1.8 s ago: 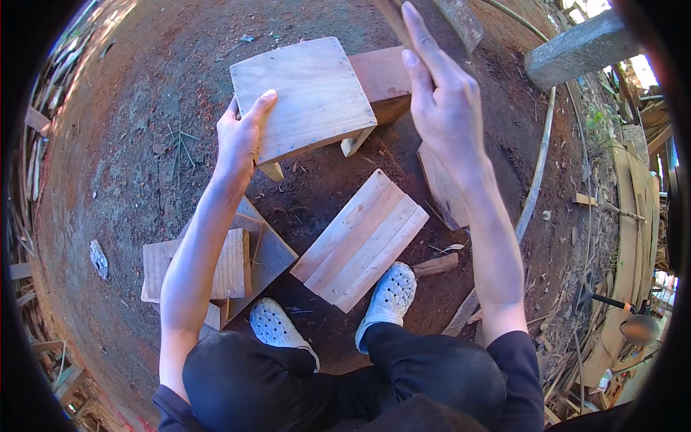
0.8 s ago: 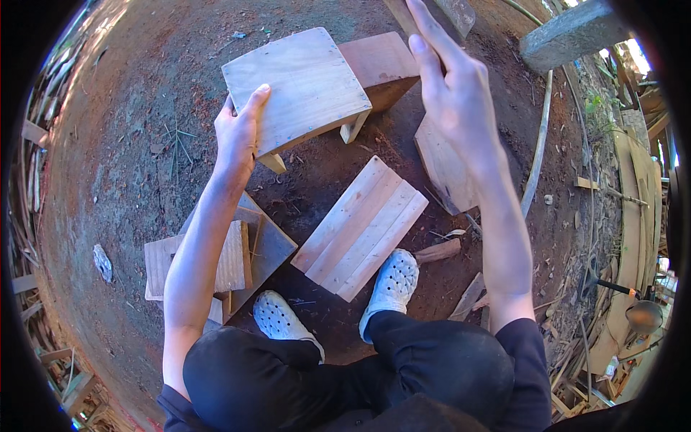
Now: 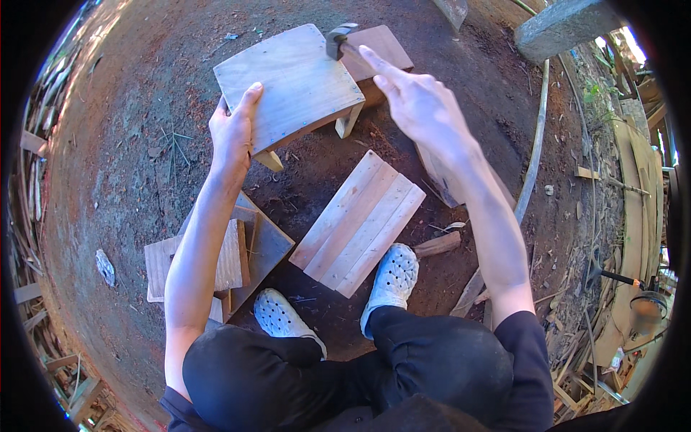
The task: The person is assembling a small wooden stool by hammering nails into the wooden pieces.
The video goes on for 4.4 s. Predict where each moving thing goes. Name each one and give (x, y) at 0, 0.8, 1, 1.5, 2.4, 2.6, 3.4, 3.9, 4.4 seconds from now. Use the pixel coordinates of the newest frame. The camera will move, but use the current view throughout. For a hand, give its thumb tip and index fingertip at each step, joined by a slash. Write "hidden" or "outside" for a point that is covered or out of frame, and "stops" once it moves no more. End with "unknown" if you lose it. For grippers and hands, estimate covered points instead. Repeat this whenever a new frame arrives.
small wooden stool: (288, 89) (285, 87) (286, 87) (287, 89) (279, 94) (260, 98) (259, 100) (281, 91) (289, 90)
claw hammer with wooden handle: (360, 56) (397, 31) (375, 61) (372, 73) (412, 28) (423, 56) (385, 83) (336, 16) (343, 9)
left hand: (257, 82)/(248, 88) (257, 82)/(249, 87) (255, 83)/(248, 88) (256, 83)/(244, 88) (230, 91)/(244, 96) (209, 101)/(225, 100) (221, 108)/(234, 108) (242, 92)/(246, 94) (251, 86)/(251, 91)
right hand: (384, 77)/(370, 47) (405, 88)/(389, 48) (400, 89)/(381, 52) (393, 100)/(386, 65) (417, 49)/(422, 17) (423, 78)/(432, 49) (391, 107)/(395, 80) (359, 48)/(341, 19) (363, 25)/(348, 3)

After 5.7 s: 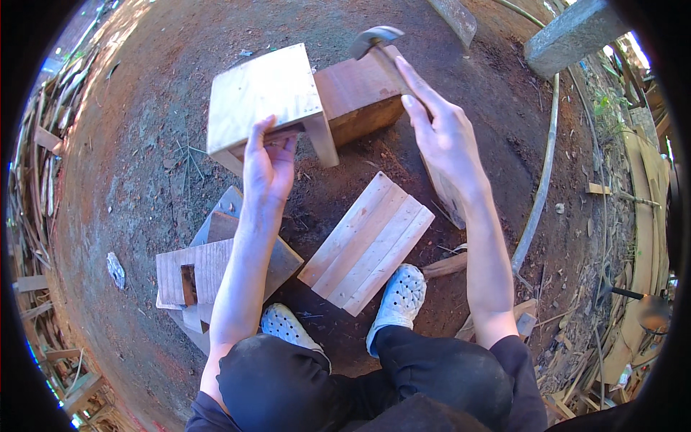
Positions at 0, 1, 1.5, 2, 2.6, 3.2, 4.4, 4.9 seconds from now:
small wooden stool: (267, 103) (290, 110) (289, 110) (298, 118) (297, 120) (296, 104) stops
claw hammer with wooden handle: (393, 71) (363, 77) (360, 32) (362, 56) (348, 40) (391, 48) (387, 81) (367, 89)
left hand: (271, 115)/(266, 109) (321, 129)/(320, 125) (320, 127)/(320, 124) (328, 138)/(329, 133) (329, 137)/(329, 134) (314, 114)/(315, 111) (332, 111)/(320, 106) (331, 119)/(331, 119)
right hand: (413, 99)/(409, 62) (390, 92)/(376, 60) (375, 73)/(363, 36) (384, 76)/(373, 44) (375, 76)/(364, 41) (409, 90)/(399, 49) (409, 98)/(397, 67) (396, 113)/(383, 81)

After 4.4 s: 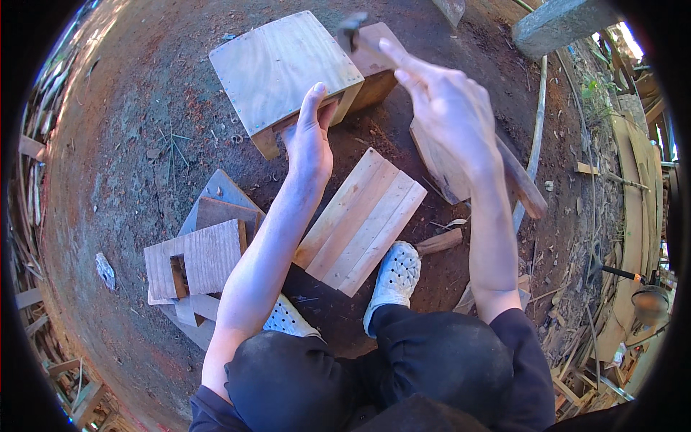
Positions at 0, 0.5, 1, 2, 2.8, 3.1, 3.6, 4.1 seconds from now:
small wooden stool: (286, 76) (283, 79) (279, 83) (213, 148) (250, 101) (284, 87) (290, 84) hidden
claw hammer with wooden handle: (377, 52) (356, 61) (350, 70) (443, 91) (387, 41) (356, 39) (358, 10) (369, 21)
left hand: (318, 86)/(305, 82) (317, 94)/(317, 96) (267, 44)/(251, 45) (163, 118)/(179, 115) (202, 95)/(217, 96) (236, 86)/(247, 93) (243, 78)/(252, 91) unknown
right hand: (400, 68)/(387, 38) (386, 84)/(372, 52) (380, 94)/(368, 64) (447, 116)/(453, 87) (401, 63)/(398, 35) (383, 56)/(371, 27) (373, 46)/(360, 21) (391, 62)/(377, 36)

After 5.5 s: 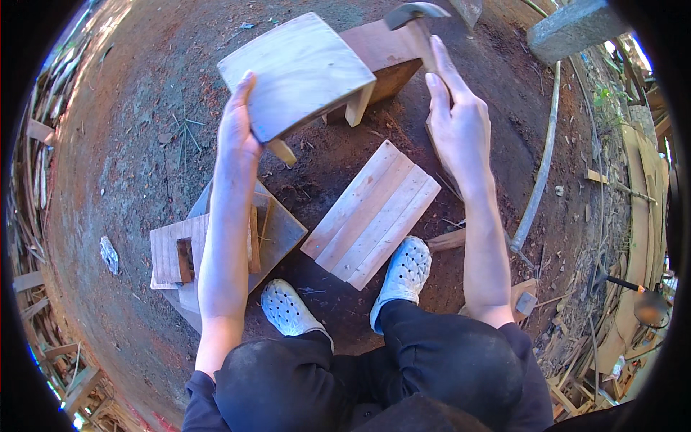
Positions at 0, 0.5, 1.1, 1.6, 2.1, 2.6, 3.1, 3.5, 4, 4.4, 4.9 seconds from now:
small wooden stool: (297, 79) (206, 98) (285, 65) (309, 75) (311, 75) (310, 77) (315, 76) (311, 77) (312, 76) (291, 69) (224, 72)
claw hammer with wooden handle: (425, 50) (419, 75) (417, 69) (406, 65) (403, 30) (384, 17) (376, 26) (378, 9) (400, 61) (430, 94) (406, 184)
left hand: (247, 73)/(257, 75) (164, 108)/(174, 106) (287, 87)/(282, 83) (337, 94)/(325, 88) (339, 93)/(325, 87) (342, 95)/(325, 89) (342, 96)/(331, 90) (342, 96)/(327, 88) (339, 95)/(328, 88) (300, 90)/(294, 82) (235, 95)/(228, 87)
right hand: (431, 78)/(433, 44) (426, 102)/(432, 71) (422, 95)/(428, 65) (425, 82)/(420, 46) (420, 59)/(413, 28) (404, 38)/(396, 12) (394, 35)/(384, 10) (395, 39)/(383, 12) (422, 77)/(415, 44) (432, 120)/(436, 91) (399, 198)/(408, 179)

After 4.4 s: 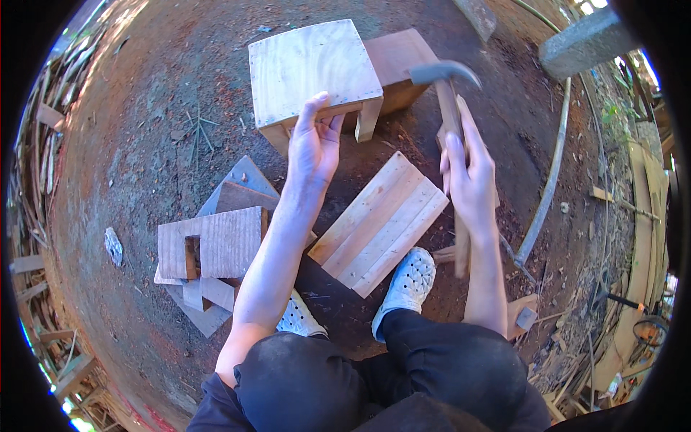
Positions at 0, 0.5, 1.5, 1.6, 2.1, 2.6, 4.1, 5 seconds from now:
small wooden stool: (314, 76) (249, 73) (359, 159) (363, 158) (386, 171) (433, 163) (223, 83) (225, 85)
claw hammer with wooden handle: (449, 110) (420, 196) hidden hidden hidden hidden (416, 169) (416, 169)
left hand: (321, 97)/(315, 88) (259, 97)/(251, 88) (377, 269)/(394, 218) (371, 274)/(384, 224) (387, 273)/(390, 223) (384, 229)/(386, 223) (177, 91)/(188, 88) (240, 67)/(223, 46)
right hand: (449, 136)/(454, 107) (410, 209)/(420, 191) (441, 162)/(386, 127) (438, 157)/(382, 122) (454, 165)/(401, 122) (442, 142)/(397, 103) (336, 66)/(297, 60) (362, 113)/(334, 100)

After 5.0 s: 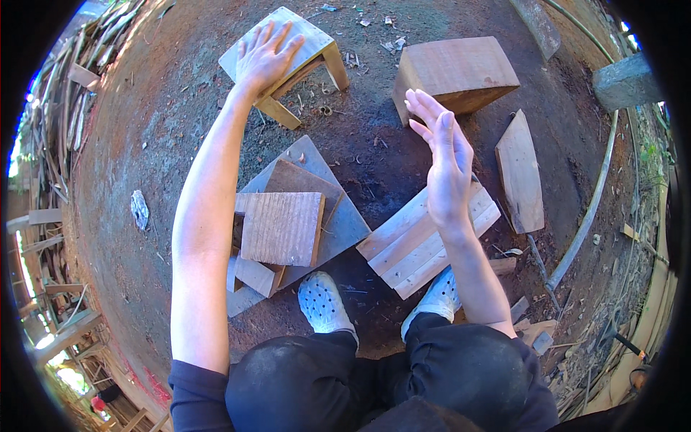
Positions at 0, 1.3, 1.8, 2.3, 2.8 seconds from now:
small wooden stool: (283, 59) (145, 216) (140, 217) (145, 224) (138, 230)
left hand: (303, 42)/(284, 18) (131, 241)/(135, 230) (131, 236)/(141, 233) (127, 245)/(136, 247) (143, 210)/(125, 207)
right hand: (449, 115)/(416, 94) (476, 125)/(449, 112) unknown

